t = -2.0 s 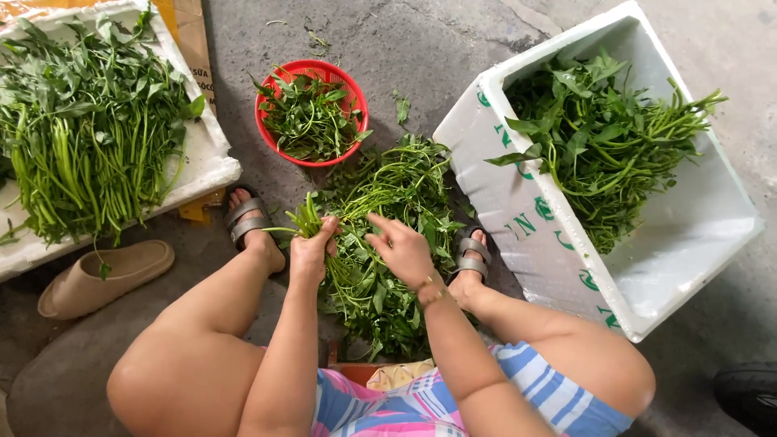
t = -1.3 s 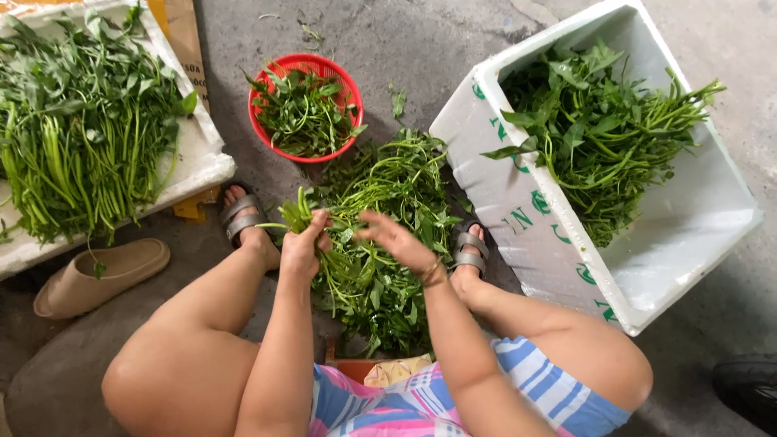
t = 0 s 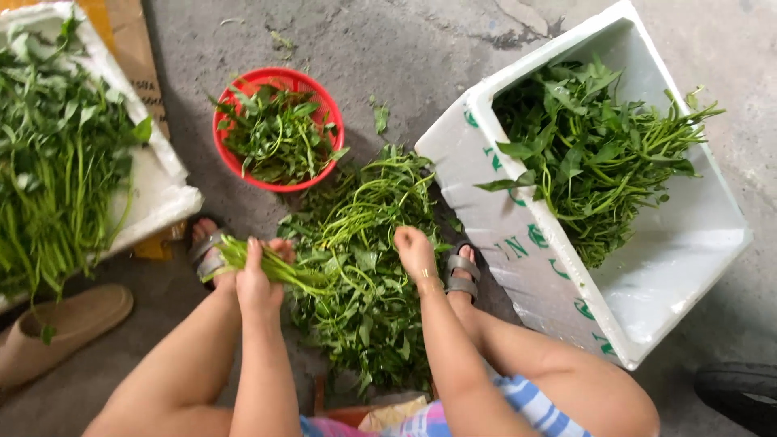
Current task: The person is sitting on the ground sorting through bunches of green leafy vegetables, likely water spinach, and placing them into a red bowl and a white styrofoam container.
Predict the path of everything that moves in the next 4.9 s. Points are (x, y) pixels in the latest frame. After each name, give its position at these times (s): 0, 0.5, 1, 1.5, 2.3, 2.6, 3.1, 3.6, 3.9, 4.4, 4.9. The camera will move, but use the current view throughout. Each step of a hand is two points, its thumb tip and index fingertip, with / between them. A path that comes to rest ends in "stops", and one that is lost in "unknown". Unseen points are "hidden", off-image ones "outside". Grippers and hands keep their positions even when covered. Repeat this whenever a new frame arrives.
bunch of trimmed water spinach stems: (270, 263) (294, 254) (287, 287) (221, 281) (249, 276) (262, 277) (263, 280) (300, 291) (310, 291) (300, 289) (281, 282)
left hand: (250, 239)/(264, 247) (311, 241)/(311, 244) (296, 261)/(306, 269) (210, 253)/(227, 268) (251, 245)/(246, 247) (268, 251)/(267, 251) (271, 256)/(270, 258) (316, 270)/(308, 267) (333, 278)/(322, 274) (302, 261)/(302, 260) (272, 244)/(279, 249)
right hand: (392, 238)/(393, 234) (404, 204)/(393, 204) (336, 302)/(334, 317) (376, 356)/(377, 369) (378, 273)/(380, 270) (334, 213)/(340, 204) (352, 290)/(353, 288) (360, 321)/(354, 320) (351, 284)/(348, 286) (337, 300)/(334, 309) (359, 340)/(358, 351)

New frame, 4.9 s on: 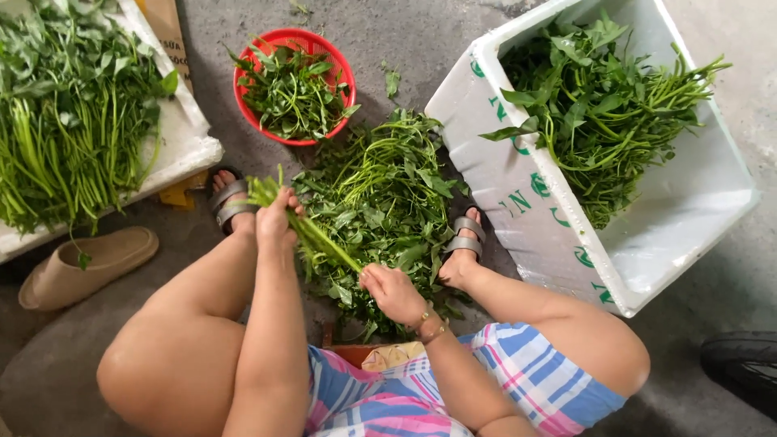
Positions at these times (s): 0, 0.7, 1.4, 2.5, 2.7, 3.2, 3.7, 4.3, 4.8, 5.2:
bunch of trimmed water spinach stems: (295, 221) (271, 201) (314, 218) (320, 202) (324, 210) (316, 224) (319, 228) (315, 225) (301, 223) (233, 205)
left hand: (287, 190)/(293, 194) (280, 169)/(288, 184) (335, 205)/(326, 210) (346, 191)/(341, 195) (351, 198)/(343, 202) (337, 211)/(332, 219) (340, 214)/(331, 217) (338, 204)/(332, 210) (297, 187)/(305, 204) (213, 172)/(222, 177)
right hand: (366, 275)/(365, 287) (393, 225)/(383, 240) (367, 230)/(373, 211) (373, 190)/(375, 188) (357, 219)/(360, 209) (345, 239)/(345, 237) (345, 230)/(347, 232) (352, 233)/(348, 234) (366, 253)/(365, 266) (408, 263)/(406, 264)

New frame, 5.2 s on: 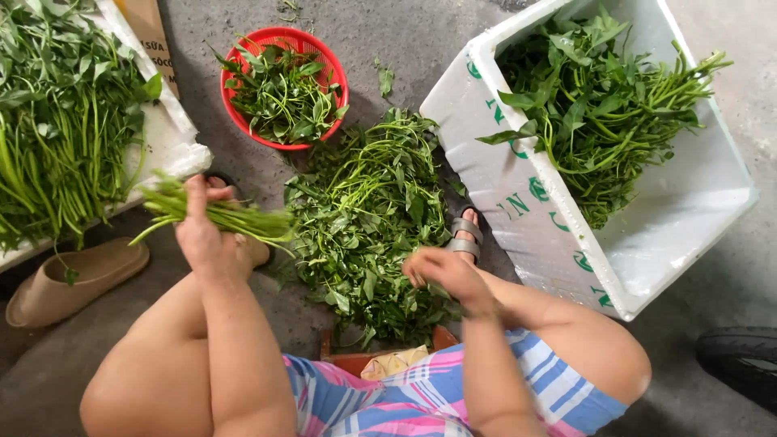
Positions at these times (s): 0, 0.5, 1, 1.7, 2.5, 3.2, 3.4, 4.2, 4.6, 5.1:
bunch of trimmed water spinach stems: (221, 215) (268, 211) (344, 219) (349, 228) (212, 224) (267, 219) (286, 215) (304, 234) (235, 222) (247, 213)
left hand: (199, 181)/(208, 185) (269, 183)/(263, 177) (371, 225)/(366, 222) (377, 241)/(368, 235) (200, 187)/(208, 200) (280, 192)/(285, 209) (302, 201)/(301, 206) (314, 210)/(315, 218) (246, 192)/(242, 202) (259, 193)/(258, 200)
right hand: (405, 269)/(403, 269) (360, 196)/(368, 200) (409, 223)/(406, 219) (379, 230)/(371, 228) (377, 237)/(379, 239) (364, 207)/(370, 204) (380, 206)/(381, 202) (345, 252)/(342, 257) (368, 257)/(367, 260) (350, 231)/(353, 232)

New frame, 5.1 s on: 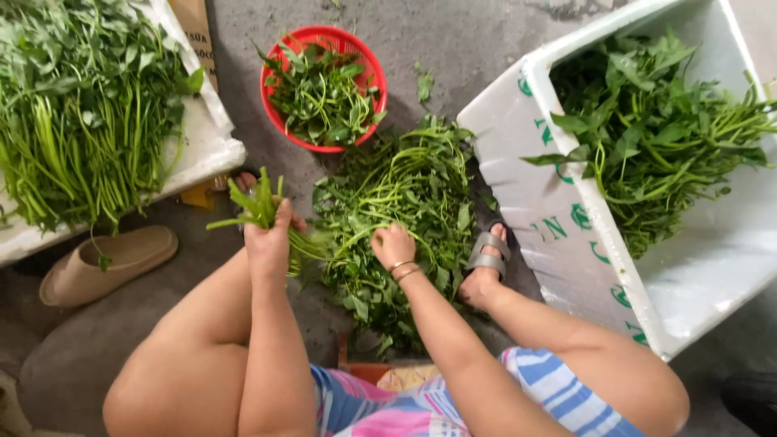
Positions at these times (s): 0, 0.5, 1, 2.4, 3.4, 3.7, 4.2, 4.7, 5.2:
bunch of trimmed water spinach stems: (277, 223) (303, 233) (258, 236) (326, 264) (340, 250) (326, 241) (325, 246) (313, 243) (300, 233)
left hand: (290, 204)/(288, 211) (327, 218)/(324, 230) (268, 212)/(266, 207) (337, 264)/(332, 260) (357, 238)/(342, 238) (338, 225)/(320, 224) (327, 217)/(330, 222) (300, 213)/(307, 219) (265, 195)/(273, 201)
right hand: (373, 242)/(375, 242) (386, 226)/(384, 222) (373, 279)/(377, 276) (367, 207)/(364, 205) (391, 270)/(390, 271) (439, 253)/(443, 237) (370, 274)/(365, 271) (383, 261)/(381, 242) (378, 291)/(369, 278)

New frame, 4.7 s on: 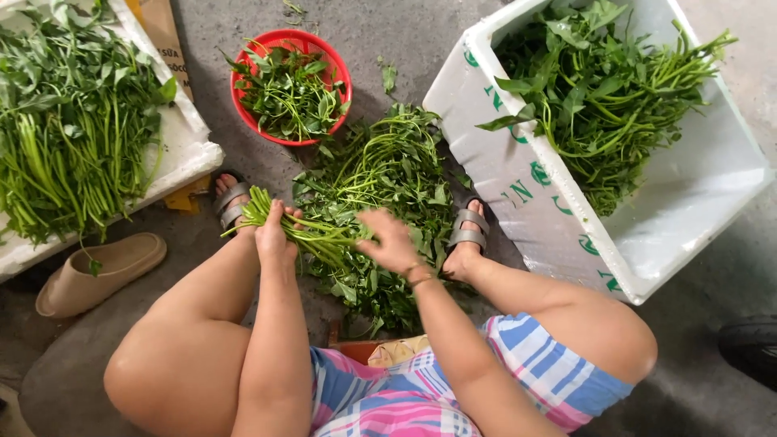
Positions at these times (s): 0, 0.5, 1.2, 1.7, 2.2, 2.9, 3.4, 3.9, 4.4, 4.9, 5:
bunch of trimmed water spinach stems: (291, 227) (276, 217) (183, 190) (271, 206) (323, 213) (307, 228) (311, 234) (298, 217) (312, 234) (313, 218) (294, 224)
left hand: (276, 199)/(284, 205) (241, 186)/(250, 191) (133, 163)/(146, 168) (267, 178)/(276, 194) (347, 197)/(336, 200) (324, 214)/(310, 225) (325, 228)/(320, 229) (315, 210)/(304, 223) (354, 236)/(352, 221) (335, 216)/(327, 226) (322, 218)/(307, 223)
right hand: (359, 236)/(356, 218) (356, 263)/(347, 252) (410, 289)/(406, 305) (356, 187)/(352, 180) (363, 208)/(362, 203) (380, 213)/(378, 211) (370, 206)/(366, 193) (377, 171)/(380, 166) (369, 231)/(370, 229) (344, 203)/(341, 202) (342, 177)/(339, 176)

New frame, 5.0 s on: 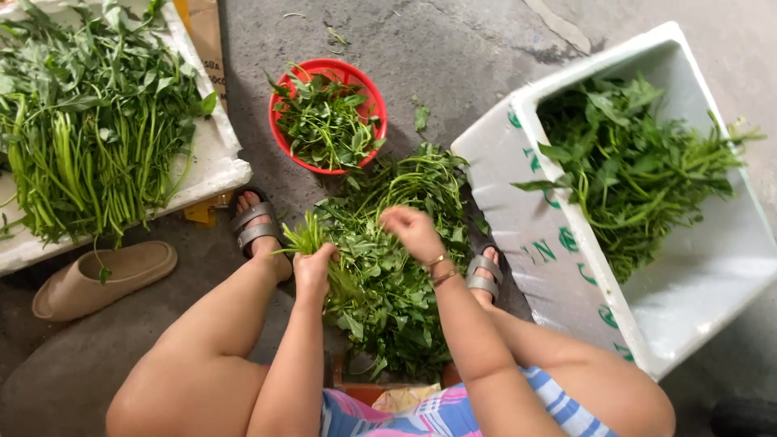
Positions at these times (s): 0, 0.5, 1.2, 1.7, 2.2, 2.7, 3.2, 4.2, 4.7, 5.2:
bunch of trimmed water spinach stems: (319, 255) (344, 263) (355, 243) (340, 269) (329, 255) (352, 266) (272, 230) (341, 244) (344, 261) (332, 251)
left hand: (349, 253)/(331, 255) (358, 264)/(352, 263) (371, 228)/(370, 232) (360, 250)/(349, 257) (347, 242)/(330, 247) (361, 245)/(362, 256) (274, 206)/(273, 214) (359, 230)/(352, 235) (366, 253)/(356, 253) (349, 245)/(343, 249)
right hand: (381, 220)/(377, 218) (393, 136)/(393, 138) (411, 233)/(414, 227) (376, 288)/(381, 277) (459, 250)/(433, 260) (377, 279)/(376, 280) (413, 305)/(411, 320) (404, 238)/(406, 233) (374, 279)/(377, 260) (376, 158)/(379, 152)

